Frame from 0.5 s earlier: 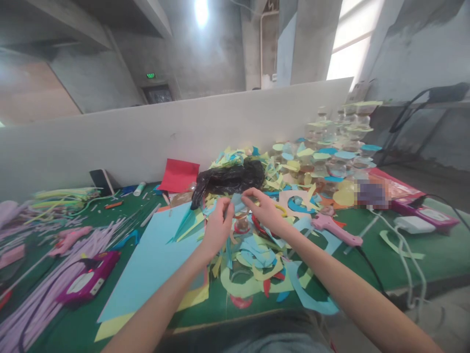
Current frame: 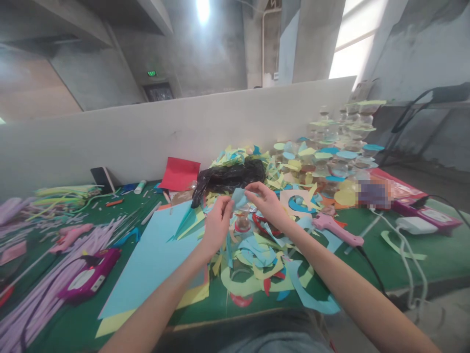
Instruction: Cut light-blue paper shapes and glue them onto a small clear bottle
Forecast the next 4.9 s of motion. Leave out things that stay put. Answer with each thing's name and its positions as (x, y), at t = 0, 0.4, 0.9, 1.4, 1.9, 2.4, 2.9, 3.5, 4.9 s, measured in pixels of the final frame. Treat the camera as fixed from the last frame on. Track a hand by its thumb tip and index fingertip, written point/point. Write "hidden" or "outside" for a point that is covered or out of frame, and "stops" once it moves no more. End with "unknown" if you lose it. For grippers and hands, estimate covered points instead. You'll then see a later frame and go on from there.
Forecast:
left hand: (232, 202)/(231, 205) (233, 204)/(233, 208) (233, 203)/(233, 204) (231, 201)/(229, 200) (228, 201)/(226, 199) (225, 197)/(222, 188) (229, 198)/(222, 189) (226, 196)/(222, 197) (229, 202)/(230, 201)
right hand: (247, 193)/(246, 193) (234, 213)/(236, 213) (237, 209)/(240, 212) (246, 195)/(252, 200) (252, 186)/(253, 196) (250, 187)/(250, 196) (241, 205)/(233, 200) (243, 203)/(236, 202) (245, 195)/(244, 199)

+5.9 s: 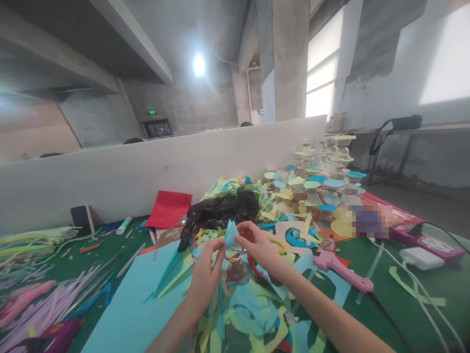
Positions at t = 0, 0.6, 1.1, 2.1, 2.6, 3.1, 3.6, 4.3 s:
small light-blue paper piece: (231, 234) (232, 236) (233, 235) (231, 235) (231, 235) (230, 236) (236, 238) (212, 230)
red and yellow scissors: (260, 261) hidden hidden hidden hidden hidden hidden (259, 251)
left hand: (225, 248)/(225, 244) (227, 246)/(225, 239) (230, 246)/(229, 258) (228, 244)/(229, 256) (229, 245)/(232, 251) (229, 246)/(232, 253) (232, 248)/(231, 257) (215, 239)/(215, 241)
right hand: (235, 236)/(236, 233) (234, 237)/(235, 242) (236, 236)/(240, 245) (230, 250)/(237, 258) (232, 248)/(230, 258) (235, 242)/(238, 260) (240, 232)/(249, 250) (260, 262)/(267, 253)

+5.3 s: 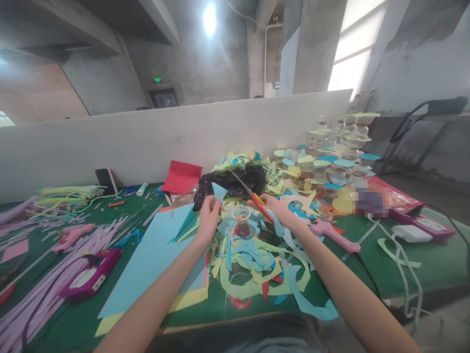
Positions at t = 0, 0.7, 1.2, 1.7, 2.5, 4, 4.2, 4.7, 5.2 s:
red and yellow scissors: (256, 199) (250, 211) stops
left hand: (220, 199)/(220, 201) (224, 199)/(223, 201) (225, 199)/(223, 204) (226, 199)/(222, 204) (229, 200)/(224, 207) (227, 198)/(226, 206) (226, 198)/(224, 204) (227, 199)/(225, 207) (229, 200)/(227, 208)
right hand: (247, 207)/(259, 207) (241, 220)/(254, 216) (241, 219)/(252, 217) (241, 221)/(250, 218) (243, 224)/(254, 220) (239, 218)/(249, 221) stops

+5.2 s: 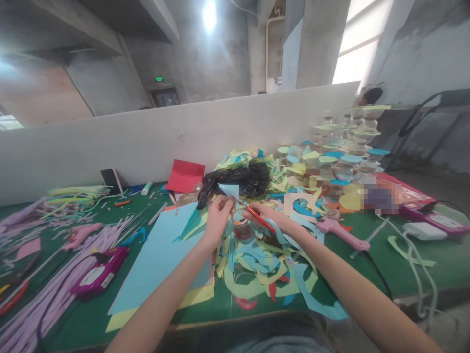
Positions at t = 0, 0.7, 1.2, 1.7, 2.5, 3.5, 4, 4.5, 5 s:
small light-blue paper piece: (231, 191) (233, 194) (235, 195) (236, 195) (238, 195) (239, 195) (246, 193) hidden hidden
red and yellow scissors: (252, 212) (252, 212) (251, 212) (250, 211) (250, 210) (248, 211) (249, 209) (261, 206) (269, 204)
left hand: (233, 198)/(231, 206) (234, 198)/(233, 207) (236, 200)/(234, 208) (237, 201)/(236, 206) (238, 201)/(236, 207) (235, 200)/(232, 204) (238, 200)/(235, 204) (226, 200)/(219, 197) (231, 204)/(226, 197)

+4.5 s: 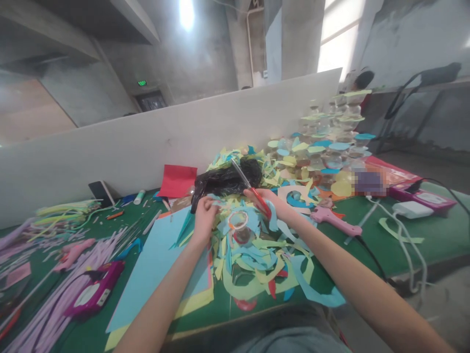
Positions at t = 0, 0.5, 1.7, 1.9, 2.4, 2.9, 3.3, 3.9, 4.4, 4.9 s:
small light-blue paper piece: hidden hidden hidden hidden (246, 198) (243, 200) (241, 197) (240, 196) (236, 199) (234, 203)
red and yellow scissors: (254, 204) (263, 200) hidden hidden hidden hidden hidden hidden hidden hidden
left hand: (218, 201)/(212, 199) (225, 205)/(219, 199) (223, 206)/(222, 201) (222, 206)/(223, 202) (222, 202)/(225, 199) (240, 215)/(241, 211) (236, 211)/(237, 209) (236, 205)/(232, 203) (227, 200)/(227, 198) (225, 199)/(227, 202)

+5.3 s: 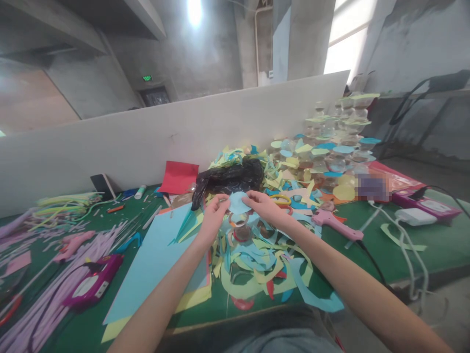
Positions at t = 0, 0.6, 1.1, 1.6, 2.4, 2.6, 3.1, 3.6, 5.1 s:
small light-blue paper piece: (238, 203) (237, 208) (233, 207) (215, 203) (218, 206) stops
pink hot glue gun: (333, 223) (333, 223) (333, 223) (327, 218) (338, 200) (315, 209) (288, 222) stops
left hand: (230, 201)/(229, 200) (233, 204)/(233, 201) (226, 204)/(226, 203) (209, 203)/(210, 201) (211, 207)/(213, 205) stops
right hand: (241, 198)/(246, 205) (235, 204)/(233, 200) (249, 208)/(245, 199) (333, 223)/(339, 216) (323, 211)/(329, 217) (301, 224)/(306, 231) (279, 236)/(295, 256) (277, 236)/(296, 257) (281, 237)/(301, 254)

